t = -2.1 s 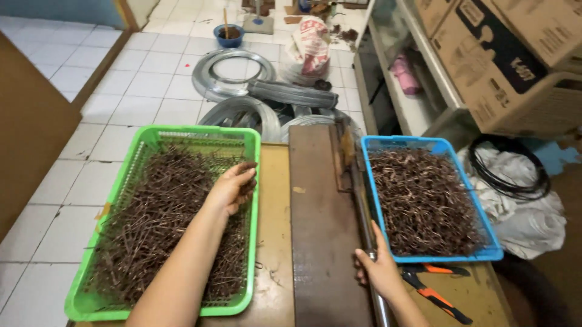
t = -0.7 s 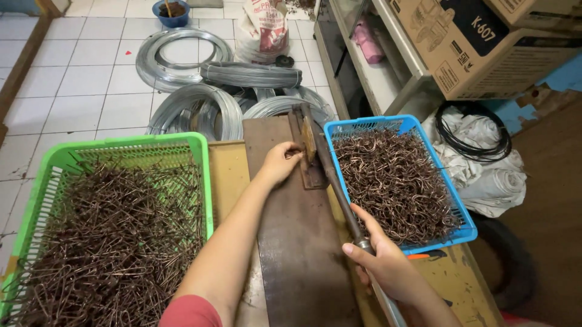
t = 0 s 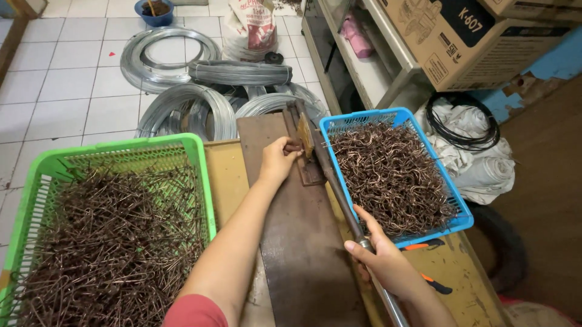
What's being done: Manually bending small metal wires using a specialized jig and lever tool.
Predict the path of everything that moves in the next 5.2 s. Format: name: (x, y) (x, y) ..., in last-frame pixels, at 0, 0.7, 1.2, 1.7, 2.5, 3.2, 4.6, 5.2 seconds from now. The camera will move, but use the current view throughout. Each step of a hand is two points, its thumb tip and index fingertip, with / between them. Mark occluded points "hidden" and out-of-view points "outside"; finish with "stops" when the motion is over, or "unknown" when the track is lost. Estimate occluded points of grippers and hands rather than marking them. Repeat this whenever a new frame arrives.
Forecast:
long metal jig lever: (347, 212) (343, 220) (343, 220) (340, 220) (339, 228) (338, 227) (339, 227) (334, 220)
small bunch of copper-brown wires: (296, 149) (298, 151) (299, 152) (301, 152) (307, 154) stops
left hand: (300, 152)/(298, 145) (300, 153)/(294, 142) (296, 152)/(293, 154) (327, 162)/(329, 145) (375, 207)/(373, 176) (370, 210)/(378, 173) (377, 208)/(377, 172) (293, 162)/(286, 144)
right hand: (346, 241)/(353, 205) (344, 243)/(345, 212) (344, 243)/(346, 211) (341, 244)/(355, 211) (333, 250)/(354, 207) (335, 249)/(355, 207) (335, 248)/(356, 209) (334, 249)/(339, 211)

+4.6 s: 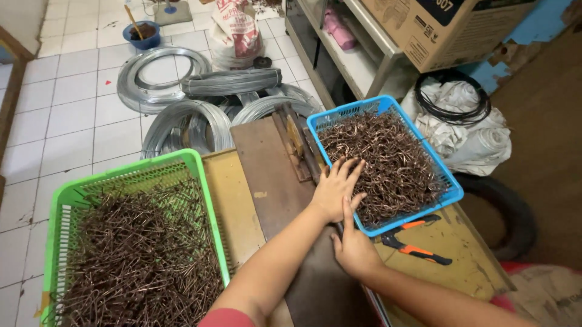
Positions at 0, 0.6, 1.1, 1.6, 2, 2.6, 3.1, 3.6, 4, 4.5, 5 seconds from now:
long metal jig lever: (335, 216) (328, 210) (326, 208) (328, 206) (327, 202) (324, 203) (325, 200) (327, 208) (326, 209) (328, 216) (329, 215)
small bunch of copper-brown wires: (297, 153) (297, 153) (286, 150) (286, 153) (286, 157) (289, 158) (297, 172) (292, 170) (286, 152) (368, 158) hidden
left hand: (367, 194)/(363, 160) (285, 161)/(276, 146) (280, 155)/(284, 148) (283, 154)/(286, 153) (284, 158)/(287, 157) (292, 160)/(292, 157) (296, 173)/(298, 170) (292, 172)/(302, 168) (283, 148)/(290, 147) (370, 164)/(366, 154) (399, 165)/(395, 141)
right hand: (334, 236)/(348, 197) (332, 237)/(332, 201) (328, 242)/(332, 201) (332, 239)/(332, 196) (332, 236)/(331, 192) (328, 234)/(328, 190) (329, 232)/(328, 189) (330, 240)/(330, 200) (332, 240)/(331, 200) (334, 241)/(330, 202) (327, 232)/(330, 211)

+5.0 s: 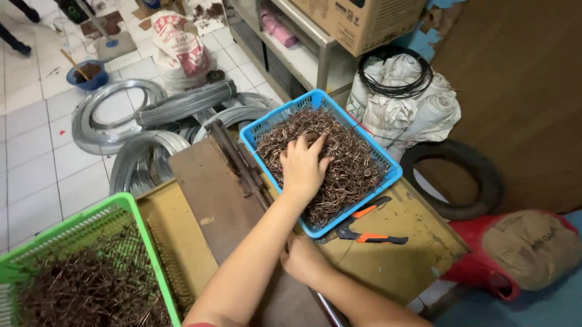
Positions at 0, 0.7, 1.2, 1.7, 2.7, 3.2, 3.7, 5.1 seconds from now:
small bunch of copper-brown wires: hidden hidden hidden hidden (125, 279) (128, 271) (103, 274) (105, 279)
left hand: (332, 157)/(323, 135) (217, 200)/(194, 181) (159, 282)/(128, 270) (137, 294)/(139, 279) (137, 286)/(140, 273) (143, 275)/(118, 258) (106, 276)/(109, 266) (122, 279)/(108, 267)
right hand: (276, 241)/(278, 218) (289, 251)/(275, 211) (286, 247)/(276, 209) stops

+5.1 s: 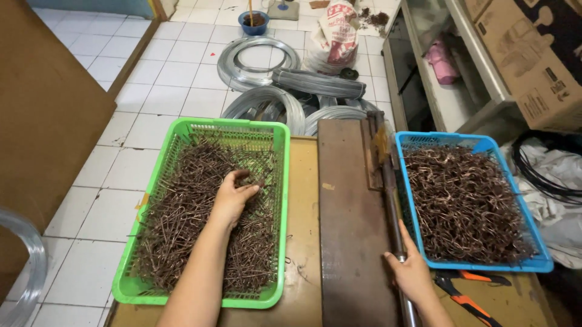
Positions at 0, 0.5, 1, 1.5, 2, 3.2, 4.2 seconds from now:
long metal jig lever: (394, 223) (415, 214) (426, 206) (421, 203) (423, 205) (418, 213) (404, 229)
small bunch of copper-brown wires: (246, 180) (319, 174) (360, 153) (372, 155) (366, 157) (371, 159) (377, 159)
left hand: (257, 188)/(250, 172) (321, 177)/(320, 172) (365, 154)/(364, 155) (376, 153)/(375, 155) (361, 159)/(368, 155) (371, 159)/(372, 153) (421, 184)/(441, 175)
right hand: (387, 254)/(401, 219) (410, 246)/(425, 204) (422, 232)/(431, 189) (418, 235)/(427, 190) (419, 236)/(430, 193) (414, 243)/(423, 202) (398, 244)/(407, 219)

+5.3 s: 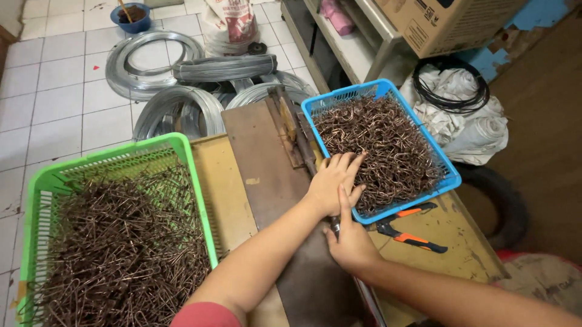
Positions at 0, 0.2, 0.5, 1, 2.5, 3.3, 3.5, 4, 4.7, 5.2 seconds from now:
long metal jig lever: (329, 207) (330, 208) (331, 207) (329, 207) (339, 184) (325, 206) (327, 209) (326, 210) (323, 194) (324, 196)
small bunch of copper-brown wires: (288, 136) (288, 136) (288, 136) (288, 136) (298, 187) (342, 192) (378, 170) hidden hidden hidden
left hand: (365, 186)/(365, 151) (365, 186)/(365, 152) (368, 184)/(365, 151) (353, 172)/(344, 155) (290, 190)/(295, 185) (345, 198)/(346, 198) (382, 171)/(384, 171) (373, 203)/(367, 169) (159, 218)/(150, 205) (190, 216)/(183, 201)
right hand: (327, 229)/(344, 186) (328, 229)/(345, 188) (333, 230)/(347, 192) (331, 229)/(344, 188) (342, 213)/(353, 164) (324, 228)/(329, 202) (325, 228)/(328, 202) (322, 228)/(324, 212) (323, 228)/(333, 207) (322, 228)/(334, 207)

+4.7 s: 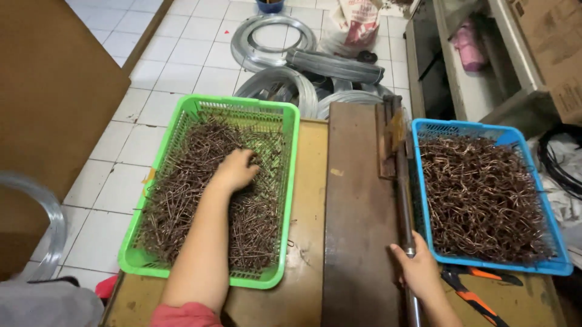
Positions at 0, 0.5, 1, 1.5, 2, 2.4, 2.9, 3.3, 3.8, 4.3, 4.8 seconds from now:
long metal jig lever: (405, 213) (406, 215) (405, 216) (409, 218) (444, 195) (443, 192) (443, 195) (438, 203) (418, 213) (414, 213) (412, 223)
small bunch of copper-brown wires: hidden hidden (277, 168) (268, 137) (359, 137) (379, 141) (381, 145) (386, 146) (388, 148) (393, 147) (400, 145)
left hand: (259, 168)/(255, 155) (278, 178)/(276, 164) (280, 175)/(281, 166) (277, 140)/(270, 134) (362, 133)/(354, 129) (380, 140)/(373, 141) (371, 143)/(369, 142) (383, 143)/(377, 146) (385, 145)/(382, 145) (393, 135)/(371, 129) (448, 213)/(462, 189)
right hand: (393, 245)/(409, 231) (393, 244)/(410, 230) (393, 244)/(410, 231) (397, 249)/(414, 222) (439, 220)/(445, 187) (436, 221)/(443, 185) (437, 224)/(443, 188) (429, 233)/(438, 197) (412, 239)/(422, 213) (409, 235)/(417, 212) (399, 242)/(445, 207)

